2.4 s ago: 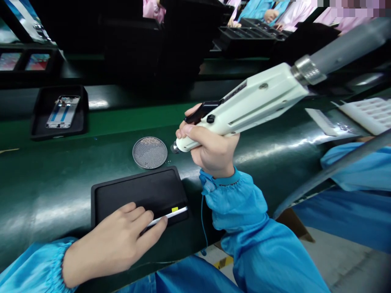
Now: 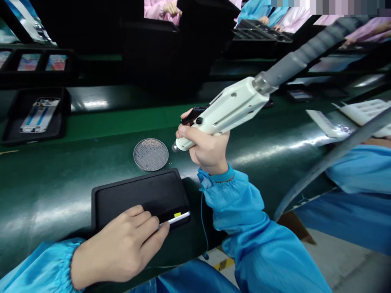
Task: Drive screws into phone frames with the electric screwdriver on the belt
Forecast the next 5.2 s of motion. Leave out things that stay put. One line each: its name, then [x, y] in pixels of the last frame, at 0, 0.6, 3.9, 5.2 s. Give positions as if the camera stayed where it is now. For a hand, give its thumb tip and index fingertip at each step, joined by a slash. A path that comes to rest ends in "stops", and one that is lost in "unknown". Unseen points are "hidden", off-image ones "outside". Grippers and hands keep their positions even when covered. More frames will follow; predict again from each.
white electric screwdriver: [226, 112] [226, 112] [188, 119] [199, 115]
phone frame with blue strips: [161, 224] [161, 225] [148, 210] [138, 206]
left hand: [154, 235]/[170, 225] [150, 231]/[173, 220] [145, 212]/[159, 206] [140, 192]/[145, 194]
right hand: [180, 127]/[183, 118] [180, 127]/[183, 117] [170, 122]/[174, 116] [173, 122]/[177, 116]

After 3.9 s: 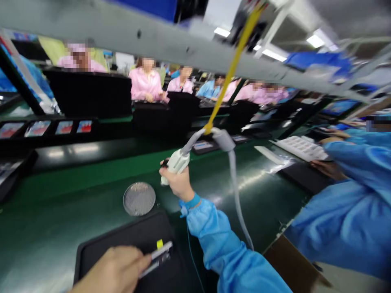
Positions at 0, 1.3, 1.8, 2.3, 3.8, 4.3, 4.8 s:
white electric screwdriver: [175, 164] [183, 162] [184, 161] [189, 153] hidden [186, 148] [182, 145]
phone frame with blue strips: [150, 260] [137, 264] [138, 266] [123, 218] hidden hidden [92, 162]
black single-phone tray: [128, 256] [128, 256] [135, 271] [129, 219] hidden hidden [92, 167]
left hand: [144, 268]/[159, 258] [137, 243]/[142, 246] [124, 227]/[125, 230] [103, 197]/[106, 197] unknown
right hand: [161, 168]/[164, 163] [164, 167]/[167, 162] [165, 164]/[168, 159] [175, 155]/[175, 153] unknown

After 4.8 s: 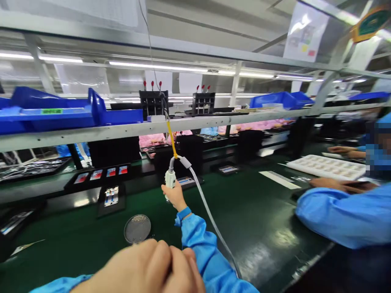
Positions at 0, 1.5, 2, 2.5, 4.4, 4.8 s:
white electric screwdriver: [170, 180] hidden hidden [182, 181] [173, 184] [164, 192]
phone frame with blue strips: [186, 181] [186, 181] [186, 181] [186, 181] hidden outside
black single-phone tray: [187, 183] [187, 183] [187, 183] [187, 183] hidden outside

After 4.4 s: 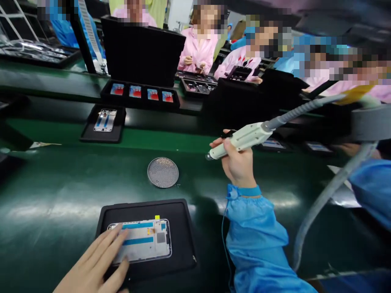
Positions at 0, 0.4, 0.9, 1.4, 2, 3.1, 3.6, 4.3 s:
white electric screwdriver: [243, 139] [231, 149] [178, 147] [173, 151] [185, 166] [161, 179] [160, 181] [241, 143]
phone frame with blue strips: hidden [144, 244] [153, 227] [156, 228] [156, 222] [158, 223] [159, 222] [157, 234]
right hand: [224, 139]/[224, 134] [202, 151]/[208, 142] [156, 153]/[160, 147] [153, 157]/[157, 151] [168, 169]/[169, 159] [147, 190]/[145, 179] [146, 191]/[144, 184] [208, 148]/[216, 142]

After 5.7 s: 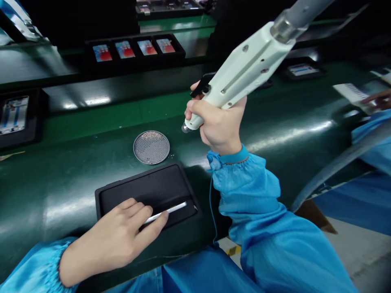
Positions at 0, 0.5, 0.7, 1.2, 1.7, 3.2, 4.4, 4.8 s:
white electric screwdriver: [239, 75] [240, 78] [239, 78] [239, 79] [236, 84] [221, 89] [212, 97] [226, 96]
phone frame with blue strips: [156, 216] [153, 209] [142, 206] [147, 206] [146, 208] [117, 108] [91, 95] [91, 95]
black single-phone tray: [147, 203] [147, 203] [147, 203] [150, 209] [150, 209] [112, 107] [81, 91] [81, 91]
left hand: [143, 223]/[166, 212] [142, 213]/[163, 203] [142, 193]/[154, 188] [132, 178]/[136, 177] [133, 180]/[132, 184] [99, 114]/[93, 112] [121, 137]/[119, 134] [120, 74]/[114, 70]
right hand: [189, 100]/[198, 91] [188, 100]/[197, 92] [190, 100]/[199, 92] [190, 102]/[200, 94] [190, 103]/[203, 95] [200, 92]/[200, 93] [200, 111]/[194, 96] [213, 105]/[210, 96]

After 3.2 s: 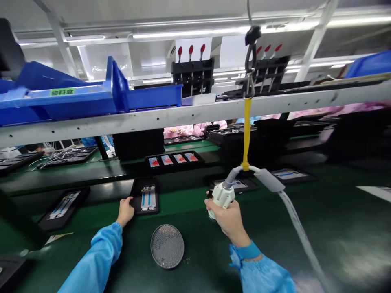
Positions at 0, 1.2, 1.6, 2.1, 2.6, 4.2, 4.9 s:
white electric screwdriver: [221, 198] [217, 202] [229, 201] [237, 200] [236, 201] [237, 197] [232, 193]
phone frame with blue strips: [148, 198] [137, 192] stops
black single-phone tray: [145, 197] [134, 191] stops
black four-slot tray of phones: [173, 160] [173, 160] [173, 160] [182, 159] [183, 159] [184, 162] hidden
left hand: [135, 200]/[131, 197] [146, 224]/[145, 220] [155, 175]/[152, 173] [160, 171]/[157, 169] [161, 168]/[158, 167] [167, 166]/[169, 168] unknown
right hand: [205, 199]/[207, 198] [209, 213]/[204, 199] [220, 208]/[218, 200] [221, 201]/[223, 196] [219, 201]/[221, 200] [221, 197]/[222, 194] [219, 194]/[221, 196]

